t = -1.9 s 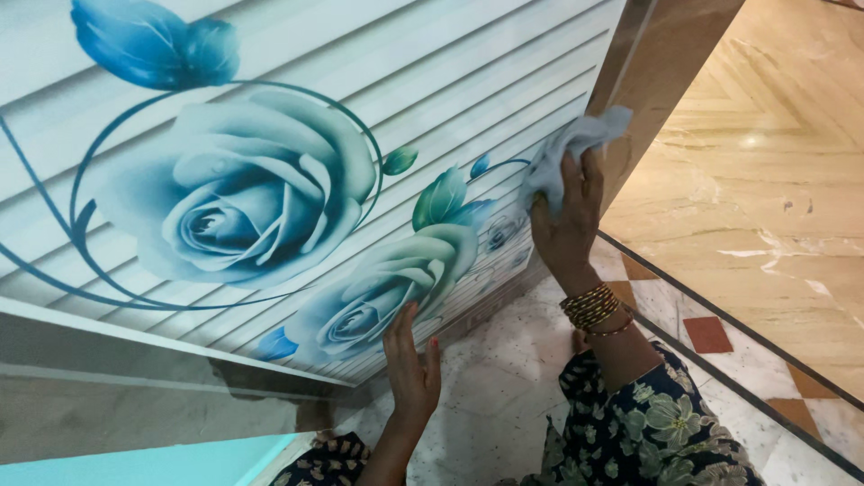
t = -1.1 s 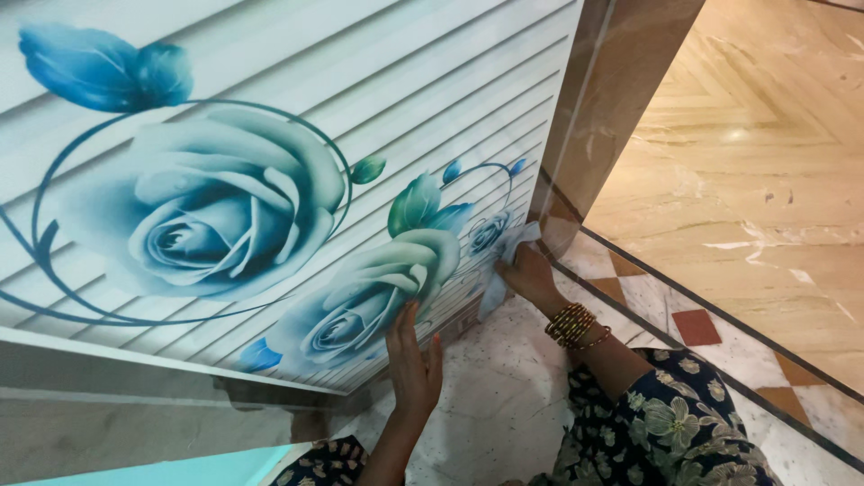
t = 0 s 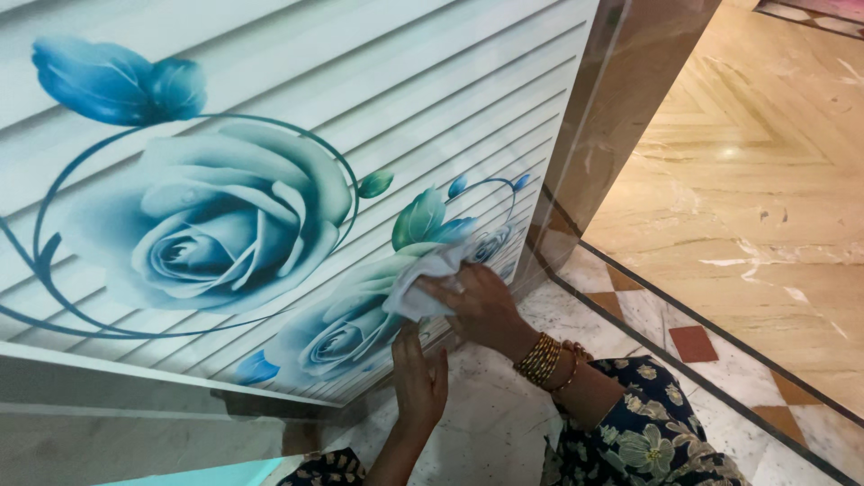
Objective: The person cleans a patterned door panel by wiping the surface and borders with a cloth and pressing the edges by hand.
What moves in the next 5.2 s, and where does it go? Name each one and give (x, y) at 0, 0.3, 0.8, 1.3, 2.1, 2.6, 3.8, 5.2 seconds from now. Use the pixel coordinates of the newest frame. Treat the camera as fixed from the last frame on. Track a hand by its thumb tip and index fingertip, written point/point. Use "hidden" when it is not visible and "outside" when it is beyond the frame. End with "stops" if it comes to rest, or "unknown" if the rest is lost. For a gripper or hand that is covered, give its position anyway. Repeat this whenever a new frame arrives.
light grey-blue cloth: (429, 281) (541, 190) (471, 302) (529, 214) (348, 347) (88, 358) (177, 226) (136, 240)
left hand: (443, 347)/(415, 318) (442, 346)/(414, 313) (439, 349)/(412, 316) (434, 350)/(406, 315) (382, 368)/(339, 348) (187, 341)/(76, 334) (260, 241)/(187, 172) (155, 243)/(13, 212)
right hand: (445, 308)/(417, 278) (516, 230)/(544, 186) (453, 297)/(481, 260) (496, 242)/(528, 202) (382, 377)/(363, 353) (465, 298)/(454, 257) (506, 282)/(499, 248) (539, 298)/(531, 267)

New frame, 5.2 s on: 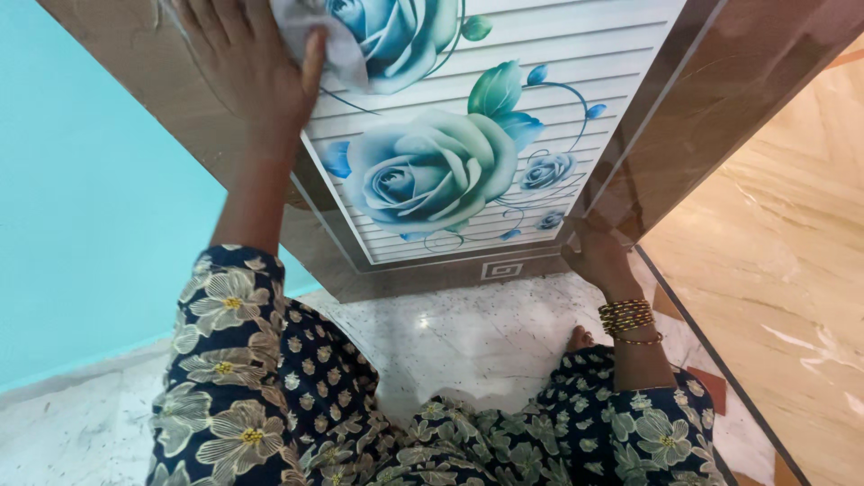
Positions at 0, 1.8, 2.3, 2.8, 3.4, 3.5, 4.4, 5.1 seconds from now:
light grey-blue cloth: (308, 30) (419, 29) (535, 139) (502, 164) outside outside (737, 1) (409, 3)
left hand: (317, 37)/outside (450, 42)/outside (501, 178)/(554, 144) outside (316, 9)/outside (317, 3)/outside (309, 32)/outside (311, 47)/outside
right hand: (562, 248)/(568, 221) (491, 231)/(485, 209) (502, 199)/(531, 161) (488, 186)/(495, 161) (421, 2)/outside outside (657, 12)/outside (338, 20)/outside

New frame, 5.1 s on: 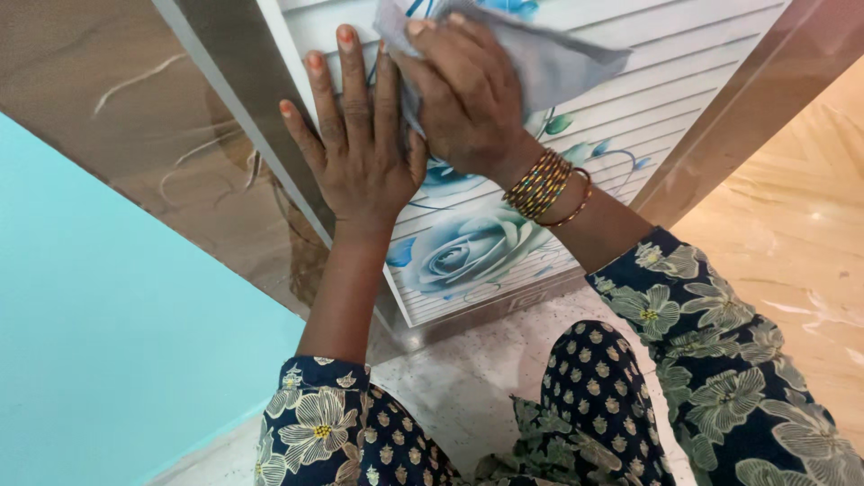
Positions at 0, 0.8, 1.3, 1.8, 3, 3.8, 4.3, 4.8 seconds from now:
light grey-blue cloth: (513, 65) (753, 11) (744, 56) (737, 93) (720, 55) (691, 60) (497, 109) (777, 16)
left hand: (406, 116)/(384, 48) (408, 122)/(366, 60) (393, 128)/(341, 68) (393, 124)/(337, 62) (398, 119)/(367, 52) (401, 117)/(367, 58) (367, 122)/(352, 59) (376, 118)/(351, 60)
right hand: (432, 87)/(419, 70) (734, 6)/outside unknown

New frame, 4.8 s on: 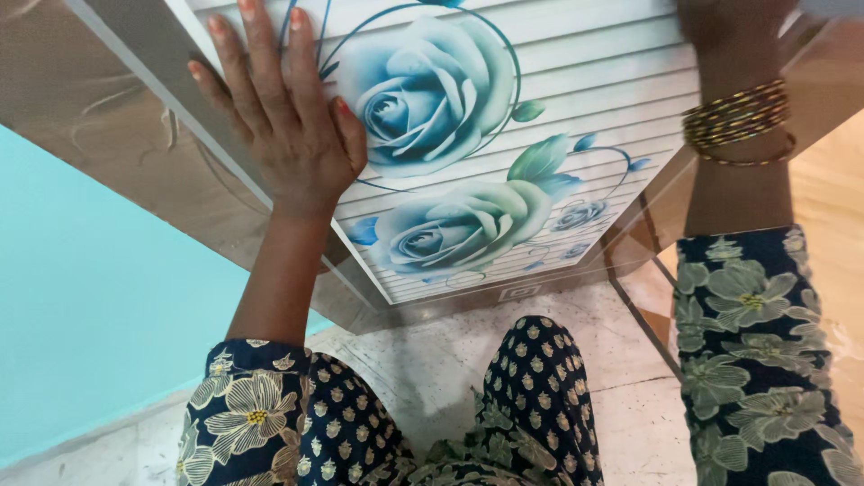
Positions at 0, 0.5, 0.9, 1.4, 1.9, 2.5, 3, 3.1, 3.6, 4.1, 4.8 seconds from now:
light grey-blue cloth: (817, 8) (771, 57) (746, 82) (586, 91) (517, 74) (428, 141) (327, 75) (311, 129) (350, 181) (351, 201) (351, 223)
left hand: (329, 96)/(295, 29) (325, 101)/(295, 33) (314, 93)/(270, 24) (317, 80)/(283, 14) (333, 83)/(288, 14) (247, 143)/(154, 72) (240, 167)/(151, 99) (247, 175)/(155, 106) (270, 196)/(180, 144) (316, 233)/(260, 202) (182, 183)/(83, 150)
right hand: outside (710, 119)/(740, 110) (769, 98)/(824, 89) (530, 96)/(576, 37) (446, 70)/outside (372, 174)/(344, 122) (237, 96)/(231, 51) (248, 162)/(203, 112) (313, 211)/(288, 175) unknown

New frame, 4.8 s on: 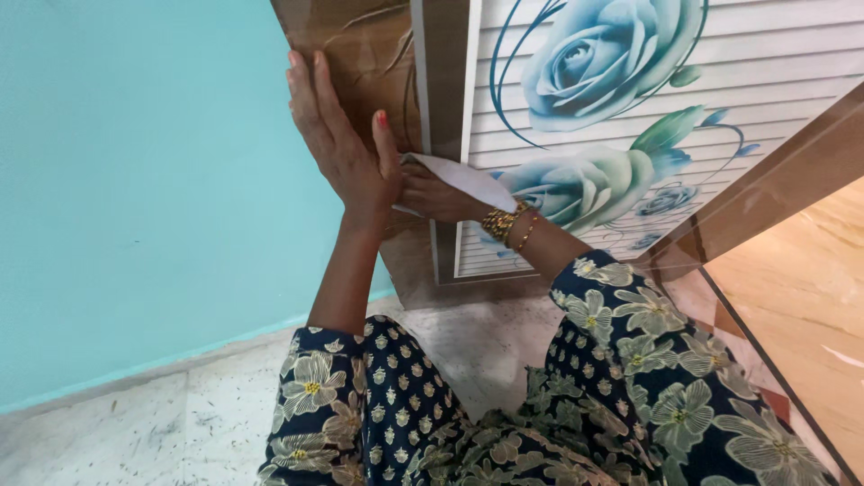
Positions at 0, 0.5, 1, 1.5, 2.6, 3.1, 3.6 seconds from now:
light grey-blue cloth: (452, 182) (653, 51) (858, 53) (821, 89) hidden (490, 76) (413, 126)
left hand: (371, 110)/(311, 69) (361, 120)/(303, 84) (363, 125)/(305, 89) (365, 127)/(309, 92) (363, 127)/(312, 90) (364, 124)/(313, 86) (375, 140)/(308, 92)
right hand: (415, 201)/(381, 190) (589, 75)/(563, 27) (794, 9)/(802, 12) (814, 91)/(849, 84) unknown

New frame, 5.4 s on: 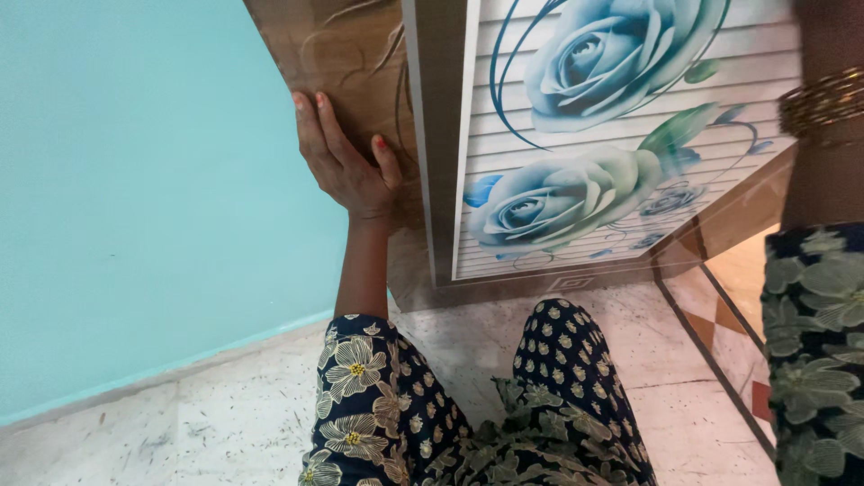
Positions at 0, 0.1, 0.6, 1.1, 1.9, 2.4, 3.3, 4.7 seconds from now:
light grey-blue cloth: hidden (839, 46) (469, 147) (613, 113) (859, 55) (632, 120) (647, 43) (584, 184)
right hand: (742, 27)/outside (725, 34)/outside (440, 163)/(415, 123) unknown

